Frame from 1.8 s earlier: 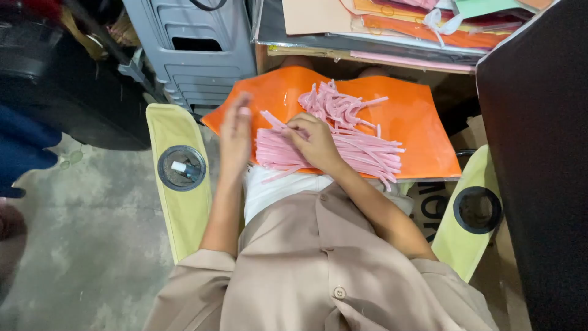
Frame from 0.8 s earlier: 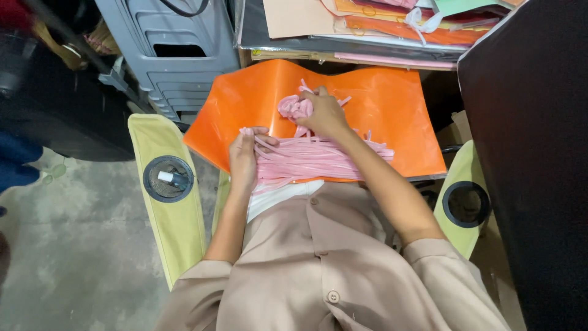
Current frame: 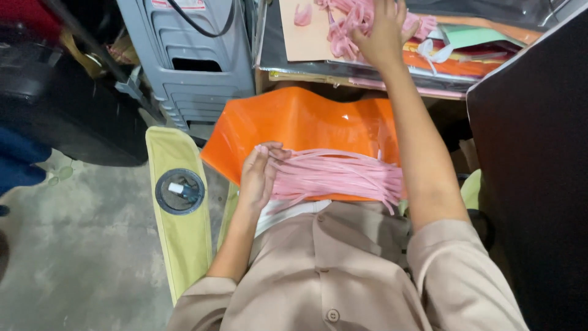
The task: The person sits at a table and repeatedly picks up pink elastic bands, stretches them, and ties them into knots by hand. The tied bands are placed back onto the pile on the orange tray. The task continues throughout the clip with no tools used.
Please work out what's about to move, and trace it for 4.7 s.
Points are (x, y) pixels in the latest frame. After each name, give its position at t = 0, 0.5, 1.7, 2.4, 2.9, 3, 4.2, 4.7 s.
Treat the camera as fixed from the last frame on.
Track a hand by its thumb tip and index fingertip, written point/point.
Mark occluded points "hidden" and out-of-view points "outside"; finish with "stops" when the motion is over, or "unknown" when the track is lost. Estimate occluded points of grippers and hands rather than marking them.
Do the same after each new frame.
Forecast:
bunch of bent pink pipe cleaners: (353, 26) (370, 68) stops
folded pink pipe cleaner piece: (270, 156) (298, 172) (288, 183) (304, 180) (312, 187) (314, 191) (332, 195) (345, 201)
left hand: (263, 146)/(280, 145) (290, 161)/(307, 142) (285, 170)/(304, 169) (301, 180)/(308, 188) (310, 184)/(312, 197) (313, 187)/(311, 200) (333, 193)/(332, 216) (345, 198)/(336, 228)
right hand: (353, 30)/outside (314, 179)/(316, 190) (345, 188)/(345, 194) outside outside outside (340, 190)/(337, 190) (349, 196)/(349, 198)

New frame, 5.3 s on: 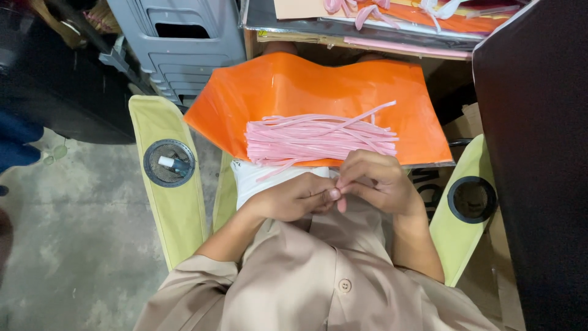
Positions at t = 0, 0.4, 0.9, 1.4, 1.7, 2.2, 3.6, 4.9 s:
folded pink pipe cleaner piece: (340, 197) (318, 174) (290, 146) (285, 171) (292, 164) (277, 169) (273, 167) (320, 162)
left hand: (339, 191)/(323, 213) (342, 172)/(341, 165) (255, 121)/(282, 131) (247, 126)/(253, 143) (273, 140)/(292, 148) (225, 131)/(245, 143) (220, 126)/(237, 134) (321, 153)/(322, 172)
right hand: (337, 189)/(338, 185) (339, 168)/(344, 167) (324, 167)/(312, 176) (313, 186)/(307, 170) (305, 172)/(311, 184) (298, 179)/(297, 189) (291, 176)/(300, 197) (325, 149)/(326, 152)

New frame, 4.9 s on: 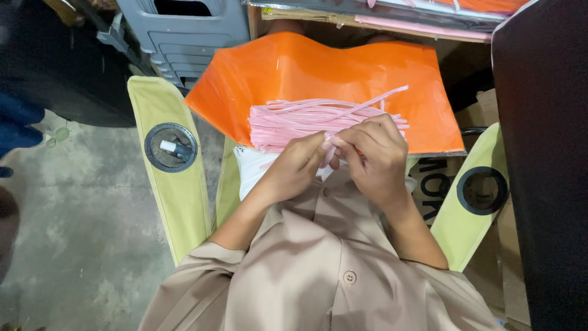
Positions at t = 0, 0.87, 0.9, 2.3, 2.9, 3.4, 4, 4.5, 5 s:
folded pink pipe cleaner piece: (329, 150) (349, 161) (344, 150) (393, 103) (376, 110) (345, 118) (336, 137) (343, 144) (313, 164)
long pink pipe cleaner: (358, 108) (358, 108) (358, 108) (358, 108) (358, 108) (349, 133) (337, 135) (339, 128) (323, 155)
left hand: (329, 141)/(330, 160) (347, 163)/(349, 172) (343, 158)/(349, 164) (309, 115)/(318, 105) (306, 118)/(308, 116) (349, 130)/(345, 132) (333, 135)/(337, 132) (278, 114)/(295, 116) (256, 100)/(271, 84)
right hand: (334, 137)/(335, 140) (342, 153)/(344, 147) (339, 150)/(341, 139) (395, 124)/(400, 133) (384, 128)/(387, 135) (350, 130)/(360, 138) (345, 140)/(341, 132) (367, 145)/(363, 124) (412, 152)/(407, 144)

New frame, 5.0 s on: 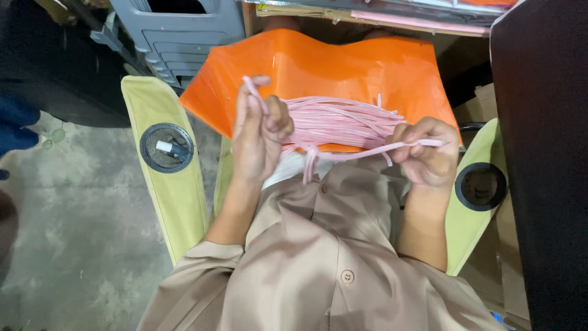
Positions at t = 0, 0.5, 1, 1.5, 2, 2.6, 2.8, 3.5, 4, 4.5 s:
folded pink pipe cleaner piece: (311, 163) (317, 155) (318, 153) (319, 151) (316, 160) (311, 162) (311, 162) (325, 144) (312, 130) (329, 149)
long pink pipe cleaner: (320, 154) (335, 127) (340, 108) (284, 101) (276, 103) (267, 107) (260, 100) (321, 54) (339, 63) (403, 113)
left hand: (251, 98)/(267, 82) (329, 112)/(338, 104) (342, 107)/(355, 105) (244, 71)/(254, 77) (244, 62)/(255, 71) (229, 60)/(242, 67) (212, 48)/(224, 58) (331, 128)/(348, 129) (316, 121)/(323, 135) (331, 150)/(324, 169)
right hand: (411, 149)/(406, 141) (350, 115)/(347, 115) (337, 111)/(341, 116) (314, 132)/(309, 141) (311, 143)/(302, 156) (305, 150)/(306, 169) (308, 151)/(311, 172) (321, 152)/(313, 173) (331, 141)/(332, 138) (352, 138)/(338, 140)

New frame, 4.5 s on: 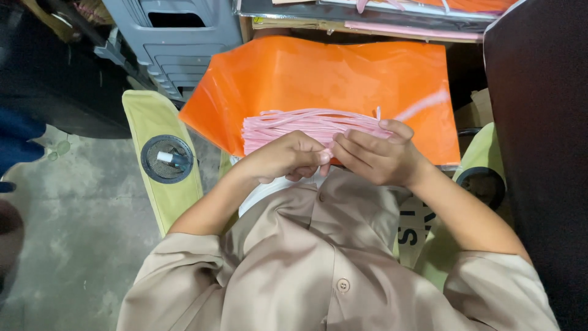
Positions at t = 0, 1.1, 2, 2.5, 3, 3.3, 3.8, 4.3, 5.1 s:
folded pink pipe cleaner piece: (324, 156) hidden hidden (325, 153) (332, 131) (336, 119) (331, 117) (317, 135) (311, 133)
long pink pipe cleaner: (395, 120) (349, 133) (370, 133) (356, 154) (347, 118) (321, 95) (314, 72) (293, 90) (284, 78)
left hand: (327, 157)/(320, 176) (320, 147)/(326, 143) (314, 164)/(316, 163) (327, 152)/(316, 168) (314, 147)/(321, 141) (333, 120)/(332, 133) (333, 103)/(354, 100) (320, 119)/(335, 124) (264, 123)/(282, 65)
right hand: (346, 145)/(334, 147) (344, 145)/(346, 158) (338, 157)/(346, 165) (346, 144)/(338, 138) (342, 132)/(354, 142) (353, 114)/(348, 113) (328, 129)/(319, 141) (313, 148)/(311, 168) (317, 145)/(327, 151)

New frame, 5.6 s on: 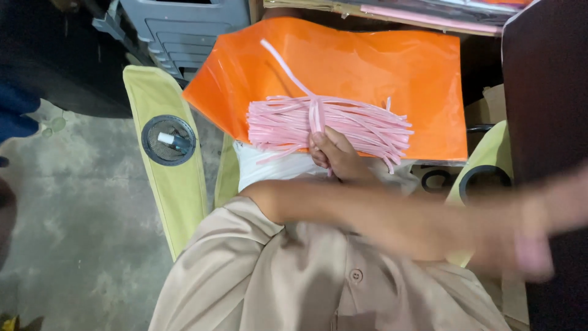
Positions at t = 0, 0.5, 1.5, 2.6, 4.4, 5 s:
folded pink pipe cleaner piece: (317, 120) (316, 116) (334, 107) (323, 128) (317, 136) (325, 156)
long pink pipe cleaner: (295, 80) (294, 76) (323, 53) (318, 122) (307, 130) hidden
left hand: (420, 108)/(448, 83) (195, 103)/(168, 86) (331, 82)/(335, 79) (342, 127)/(361, 96) outside (324, 157)/(316, 172)
right hand: (318, 135)/(315, 145) (315, 130)/(319, 145) (330, 122)/(326, 138) (327, 142)/(329, 161) (328, 144)/(330, 163) (333, 164)/(335, 162)

